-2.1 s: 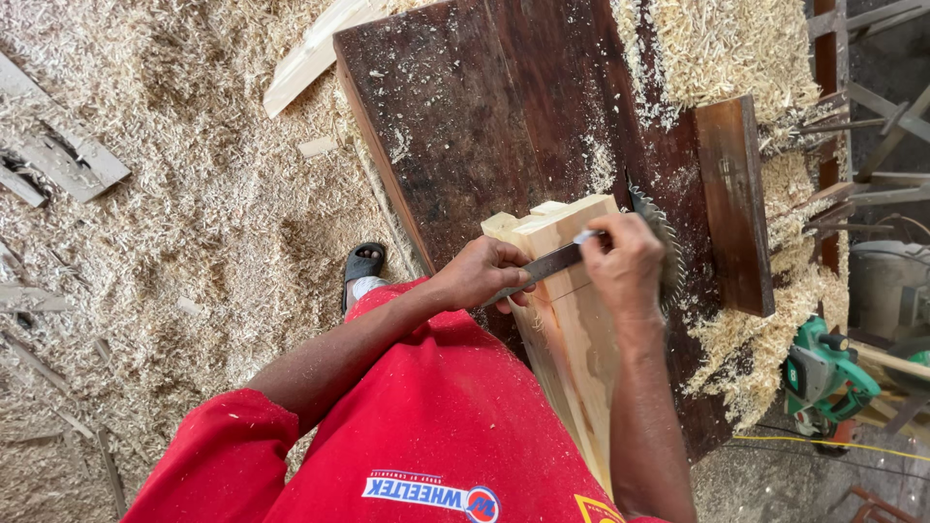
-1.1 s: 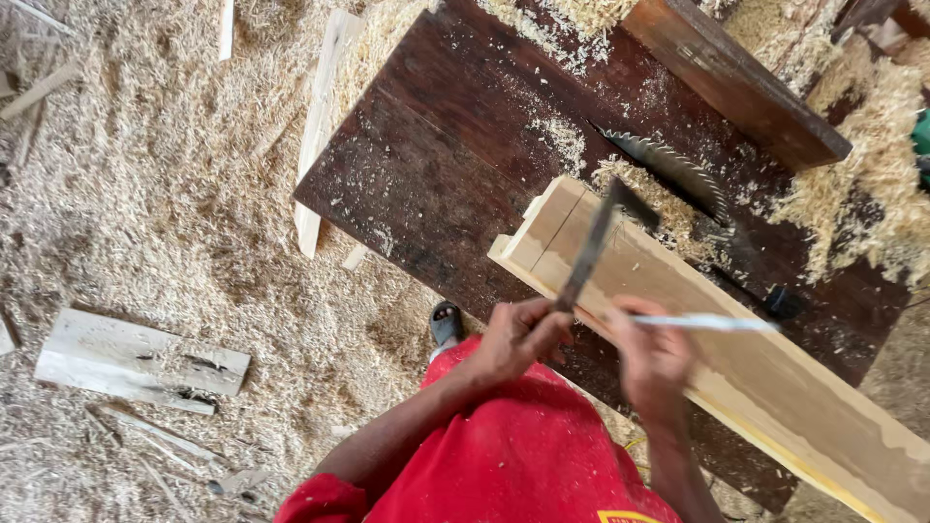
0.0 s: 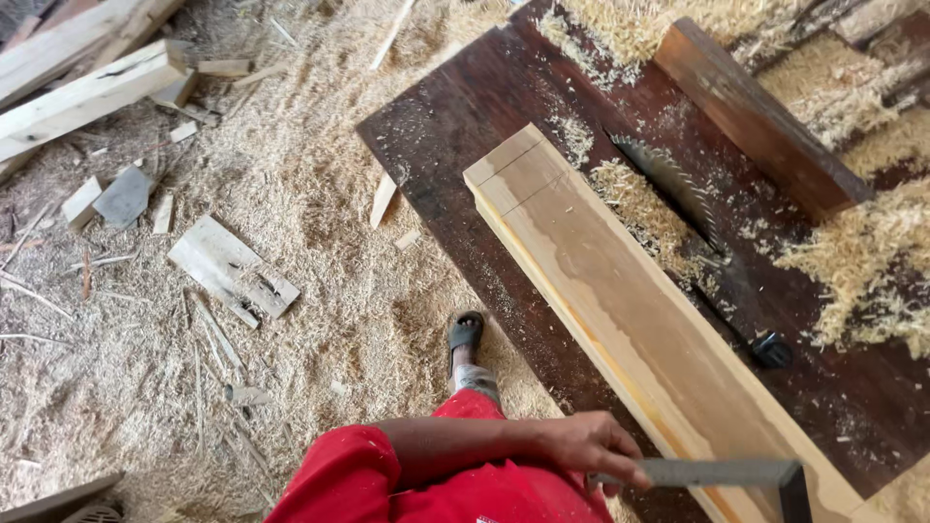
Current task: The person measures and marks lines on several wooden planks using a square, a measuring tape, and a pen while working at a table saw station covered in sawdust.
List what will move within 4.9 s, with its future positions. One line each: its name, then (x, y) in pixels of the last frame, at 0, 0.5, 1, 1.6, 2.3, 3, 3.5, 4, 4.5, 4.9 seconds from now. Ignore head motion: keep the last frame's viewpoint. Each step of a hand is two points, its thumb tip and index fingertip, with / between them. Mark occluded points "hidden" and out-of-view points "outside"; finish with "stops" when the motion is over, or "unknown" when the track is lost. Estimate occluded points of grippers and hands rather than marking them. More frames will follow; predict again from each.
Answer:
metal try square with black handle: (712, 474) (699, 499) (606, 417) outside outside outside outside outside outside outside
wooden plank with dark center band and knot: (654, 331) (654, 331) (654, 331) (654, 331) (634, 326) (642, 358) (641, 346) (776, 148) (780, 91) (781, 80)
left hand: (639, 480)/(632, 486) (642, 490)/(639, 496) (573, 412)/(574, 425) (535, 261)/(546, 257) (535, 142)/(504, 143) (512, 150)/(484, 166) (531, 125)/(502, 141) outside (729, 5)/outside (529, 81)/(516, 54)

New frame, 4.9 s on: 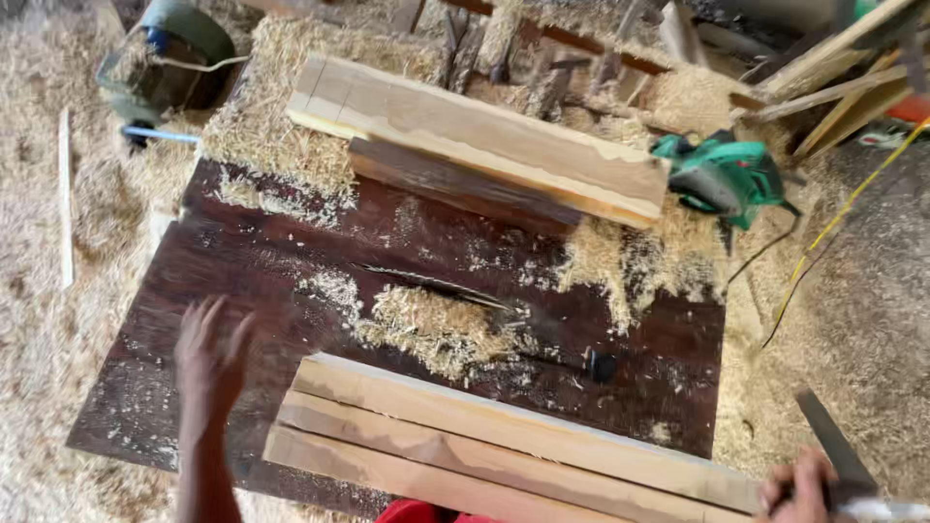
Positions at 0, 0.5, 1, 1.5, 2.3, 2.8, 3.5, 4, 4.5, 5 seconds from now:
metal try square with black handle: (836, 447) outside outside outside outside outside outside outside stops
white pen: (886, 511) outside outside outside outside outside outside outside outside outside
wooden plank with pale swirling grain: (465, 491) (465, 491) (478, 441) (482, 472) (519, 404) (512, 428) stops
left hand: (253, 318)/(220, 293) (340, 446)/(327, 420) (332, 394)/(261, 380) (281, 444)/(281, 429) (267, 413)/(248, 388) outside/(584, 514) outside outside outside outside
right hand: (800, 441)/(791, 435) outside outside outside outside outside outside outside outside outside

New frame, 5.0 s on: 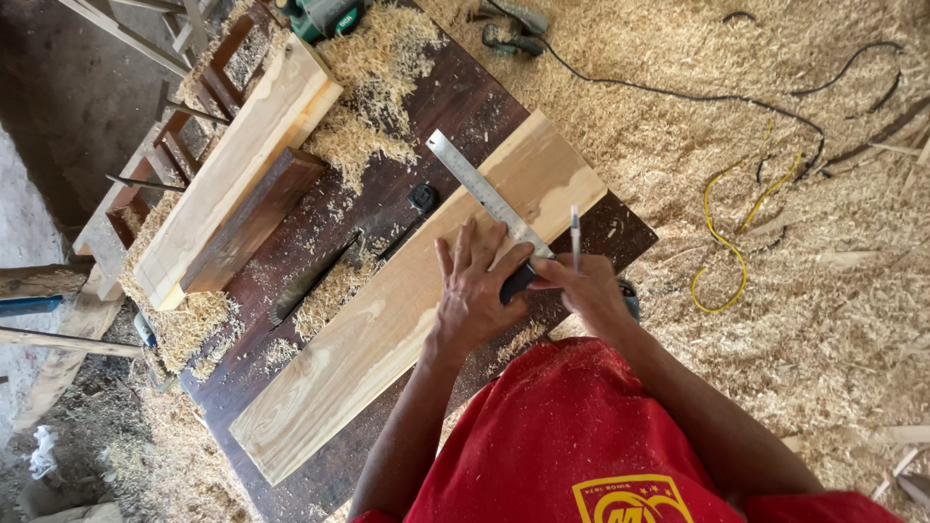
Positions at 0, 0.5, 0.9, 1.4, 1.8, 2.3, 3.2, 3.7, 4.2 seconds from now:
metal try square with black handle: (496, 203) (484, 198) (484, 201) (491, 201) (510, 190) (531, 175) (529, 165) (525, 166) (447, 257)
white pen: (575, 237) (539, 166) (522, 167) (601, 219) (603, 231) (608, 220) (560, 124) (606, 202) (637, 305)
left hand: (519, 297)/(527, 246) (526, 301)/(510, 220) (526, 304)/(507, 224) (524, 298)/(512, 225) (535, 277)/(542, 240) (559, 258)/(566, 220) (562, 262)/(564, 209) (563, 261)/(564, 206) (468, 326)/(460, 315)
right hand: (547, 264)/(544, 272) (496, 164)/(492, 163) (493, 171)/(491, 167) (580, 257)/(584, 264) (572, 259)/(566, 277) (571, 244)/(565, 249) (530, 121)/(525, 114) (594, 203)/(598, 217) (634, 320)/(658, 339)

